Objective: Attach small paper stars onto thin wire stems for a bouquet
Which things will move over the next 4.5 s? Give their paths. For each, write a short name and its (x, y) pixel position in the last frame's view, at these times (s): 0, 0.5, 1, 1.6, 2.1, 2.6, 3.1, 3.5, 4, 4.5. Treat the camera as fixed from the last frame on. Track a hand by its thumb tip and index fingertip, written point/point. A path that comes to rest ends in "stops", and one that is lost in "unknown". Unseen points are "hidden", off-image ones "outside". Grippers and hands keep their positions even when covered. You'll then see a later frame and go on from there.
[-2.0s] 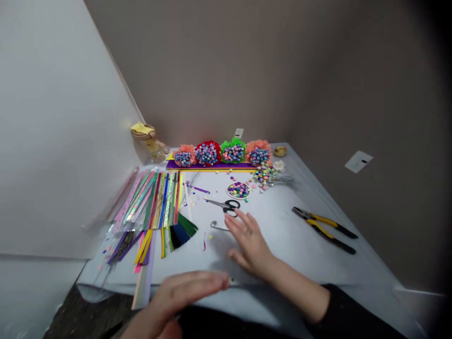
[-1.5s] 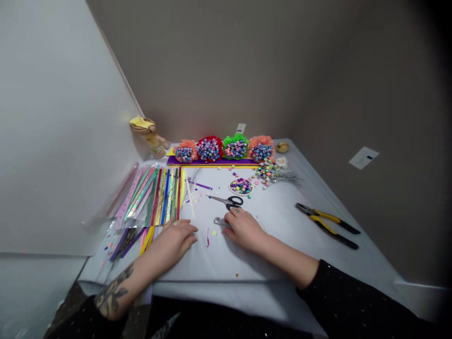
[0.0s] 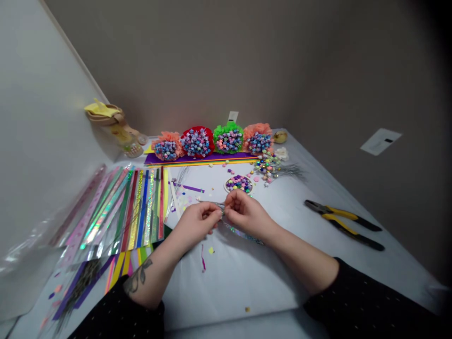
silver holographic paper strip: (230, 226) (230, 227) (231, 229) (208, 209) (213, 201) (222, 207) (233, 199) (224, 210) (227, 212) (224, 215)

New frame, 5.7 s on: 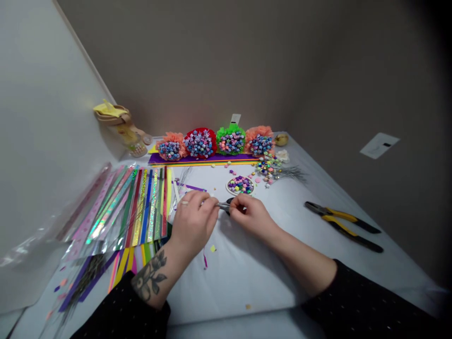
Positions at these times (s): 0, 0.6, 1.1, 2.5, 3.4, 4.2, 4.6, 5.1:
silver holographic paper strip: (222, 205) (226, 207) (231, 200) (232, 205) (228, 211) stops
left hand: (217, 211)/(220, 208) (220, 213)/(223, 213) (221, 212)/(224, 215) (219, 214)/(224, 218) (224, 215)/(227, 220) (225, 216)/(225, 224) stops

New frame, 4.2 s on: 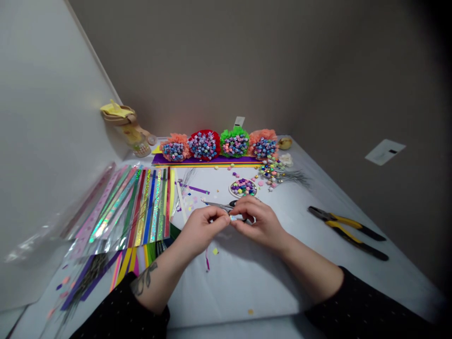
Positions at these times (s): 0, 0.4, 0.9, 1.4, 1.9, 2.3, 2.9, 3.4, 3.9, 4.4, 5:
silver holographic paper strip: (234, 218) (230, 214) (231, 215) (230, 209) (231, 209) (230, 207) (230, 218) stops
left hand: (229, 218)/(228, 227) (223, 218)/(226, 224) (226, 219)/(228, 225) (220, 212)/(222, 211) (227, 216)/(229, 221) (225, 215)/(226, 223) (226, 218)/(230, 225) (225, 216)/(228, 220) stops
right hand: (234, 220)/(231, 217) (237, 216)/(234, 216) (236, 217)/(237, 221) (239, 211)/(241, 215) (236, 215)/(238, 221) (236, 216)/(235, 211) (234, 217)/(230, 216) (234, 217)/(230, 216) (234, 216)/(231, 215) (237, 216)/(230, 207) (231, 216)/(235, 223)

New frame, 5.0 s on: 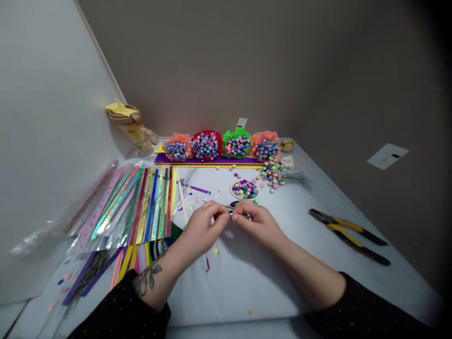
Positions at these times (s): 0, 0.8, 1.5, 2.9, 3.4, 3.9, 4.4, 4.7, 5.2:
left hand: (226, 215)/(228, 221) (225, 216)/(227, 221) (227, 217)/(230, 222) (230, 224)/(229, 232) (225, 215)/(226, 224) (219, 208)/(221, 212) (227, 217)/(231, 221) (227, 214)/(229, 220) (227, 219)/(230, 226)
right hand: (232, 216)/(236, 224) (237, 211)/(235, 221) (231, 215)/(236, 220) (233, 227)/(231, 222) (236, 220)/(232, 215) (238, 212)/(240, 217) (237, 216)/(238, 222) (237, 210)/(236, 210) (235, 216)/(239, 220)

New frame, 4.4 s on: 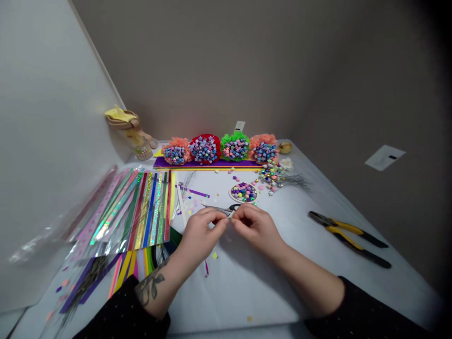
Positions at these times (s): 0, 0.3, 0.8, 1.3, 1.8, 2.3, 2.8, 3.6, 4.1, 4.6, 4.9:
right hand: (235, 220)/(237, 226) (235, 214)/(234, 214) (234, 219)/(237, 224) (233, 220)/(239, 225) (234, 217)/(238, 222) (234, 215)/(237, 221) (235, 222)/(236, 226) stops

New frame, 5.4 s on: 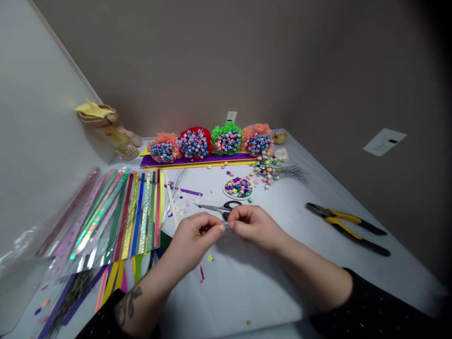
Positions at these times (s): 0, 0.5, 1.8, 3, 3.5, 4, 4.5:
silver holographic paper strip: (226, 225) (226, 224) (223, 220) stops
left hand: (222, 227)/(223, 234) (222, 225)/(223, 233) (222, 223)/(226, 216) (220, 222)/(224, 219) (220, 221)/(226, 217) (218, 220)/(223, 216) (217, 218)/(222, 217)
right hand: (229, 227)/(231, 229) (230, 228)/(230, 229) (226, 220)/(228, 225) (228, 219)/(223, 224) (224, 217)/(225, 224) (222, 217)/(225, 225) (227, 218)/(223, 223)

